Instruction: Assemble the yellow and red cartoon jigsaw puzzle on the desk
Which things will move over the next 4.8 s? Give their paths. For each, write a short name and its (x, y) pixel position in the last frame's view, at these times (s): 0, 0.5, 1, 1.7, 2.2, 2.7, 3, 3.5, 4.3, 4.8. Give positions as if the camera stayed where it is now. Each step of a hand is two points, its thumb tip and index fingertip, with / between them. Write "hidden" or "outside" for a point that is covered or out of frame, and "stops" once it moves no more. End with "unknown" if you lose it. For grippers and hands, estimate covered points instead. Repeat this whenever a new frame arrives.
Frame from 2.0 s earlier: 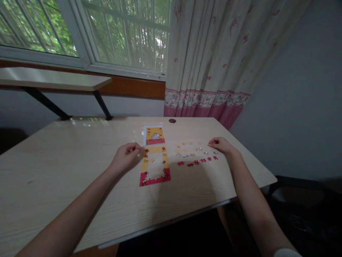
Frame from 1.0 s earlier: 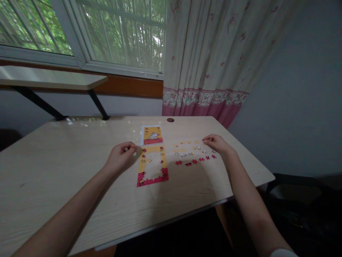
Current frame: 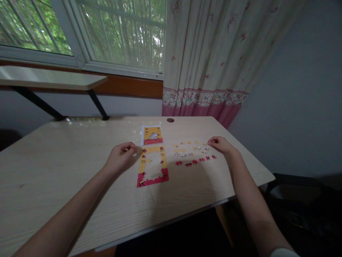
right hand: (208, 144)/(209, 144) (203, 144)/(203, 144) (208, 140)/(208, 142) (209, 143)/(209, 144) (204, 141)/(203, 140) (201, 146)/(200, 145) (200, 148)/(199, 147) (211, 146)/(213, 147) (212, 154)/(213, 153) (211, 151)/(211, 151)

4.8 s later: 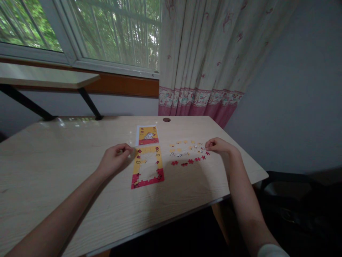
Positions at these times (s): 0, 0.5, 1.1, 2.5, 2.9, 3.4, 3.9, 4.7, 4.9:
red jigsaw piece: (175, 163) (175, 163) (175, 163) (175, 163) (175, 163) (175, 163) (175, 163) (160, 169) (159, 169)
left hand: (131, 152)/(131, 154) (131, 151)/(131, 154) (135, 173)/(139, 152) unknown
right hand: (207, 151)/(207, 150) (199, 162)/(198, 158) (195, 164)/(192, 161) (192, 160)/(191, 160) (200, 156)/(198, 156) (204, 154)/(204, 155) (180, 164)/(176, 164) (165, 172)/(164, 171) (164, 169)/(163, 169)

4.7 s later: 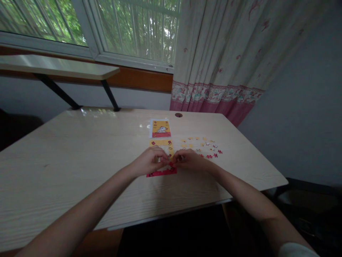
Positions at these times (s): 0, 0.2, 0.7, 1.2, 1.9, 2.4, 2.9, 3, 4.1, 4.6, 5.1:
red jigsaw piece: (172, 162) (171, 162) (170, 166) (163, 155) (161, 154) (163, 152) (161, 155) (161, 155) (155, 169) stops
left hand: (169, 162)/(168, 164) (167, 162)/(166, 166) (165, 165)/(164, 167) (160, 155)/(158, 158) (159, 155)/(158, 158) (162, 156)/(161, 158) (158, 153)/(157, 157) (158, 154)/(156, 157) (152, 167)/(151, 143) (153, 169)/(155, 142) (153, 169)/(155, 142)
right hand: (175, 165)/(175, 165) (175, 162)/(173, 162) (175, 170)/(175, 165) (166, 157)/(166, 155) (164, 156)/(164, 155) (164, 153)/(164, 153) (162, 158)/(162, 156) (162, 159)/(162, 157) (161, 169)/(157, 170) (161, 169)/(158, 171) (163, 175)/(163, 174)

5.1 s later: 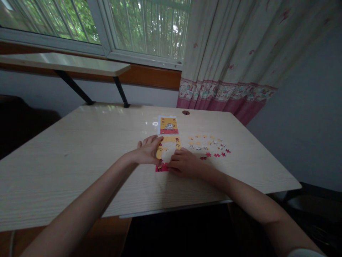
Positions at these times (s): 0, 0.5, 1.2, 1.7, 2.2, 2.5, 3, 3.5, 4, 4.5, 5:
red jigsaw piece: (216, 155) (216, 155) (216, 155) (217, 155) (217, 155) (217, 155) (176, 161) (171, 165) (217, 152) hidden hidden
left hand: (160, 165)/(162, 138) (161, 163)/(163, 138) (162, 162)/(165, 139) (163, 158)/(163, 137) (163, 160)/(165, 138) (163, 160)/(165, 138) (163, 162)/(165, 139) stops
right hand: (170, 170)/(170, 169) (200, 146)/(198, 147) (220, 151)/(217, 156) (219, 157)/(218, 156) (218, 158)/(219, 157) (218, 157)/(220, 156) (179, 162)/(177, 161) (173, 165)/(172, 165) (217, 152)/(216, 154) (206, 160)/(204, 159) (206, 161)/(202, 162)

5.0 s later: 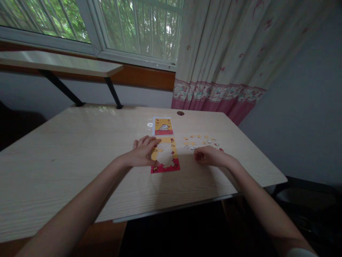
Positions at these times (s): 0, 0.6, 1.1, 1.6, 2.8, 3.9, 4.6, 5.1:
left hand: (158, 164)/(161, 142) (158, 164)/(161, 141) (158, 164)/(160, 142) (158, 164)/(161, 142) (157, 163)/(163, 142) (158, 160)/(163, 141) (148, 146)/(151, 139) (149, 146)/(152, 139)
right hand: (201, 161)/(197, 162) (200, 162)/(198, 163) (222, 150)/(219, 152) (222, 152)/(221, 150) (211, 155)/(205, 152) (217, 153)/(214, 151) (211, 138)/(212, 138) (214, 137)/(213, 137)

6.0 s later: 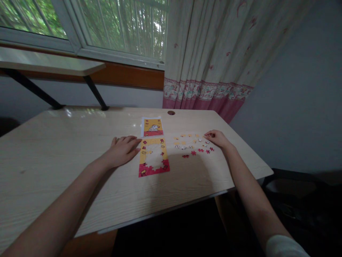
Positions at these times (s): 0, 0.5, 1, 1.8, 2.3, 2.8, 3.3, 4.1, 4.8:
right hand: (205, 137)/(205, 137) (206, 137)/(204, 137) (206, 138)/(205, 138) (206, 138)/(204, 137) (205, 138)/(206, 137) (204, 135)/(204, 133) (207, 137)/(207, 137) (209, 146)/(209, 143) (212, 141)/(210, 139)

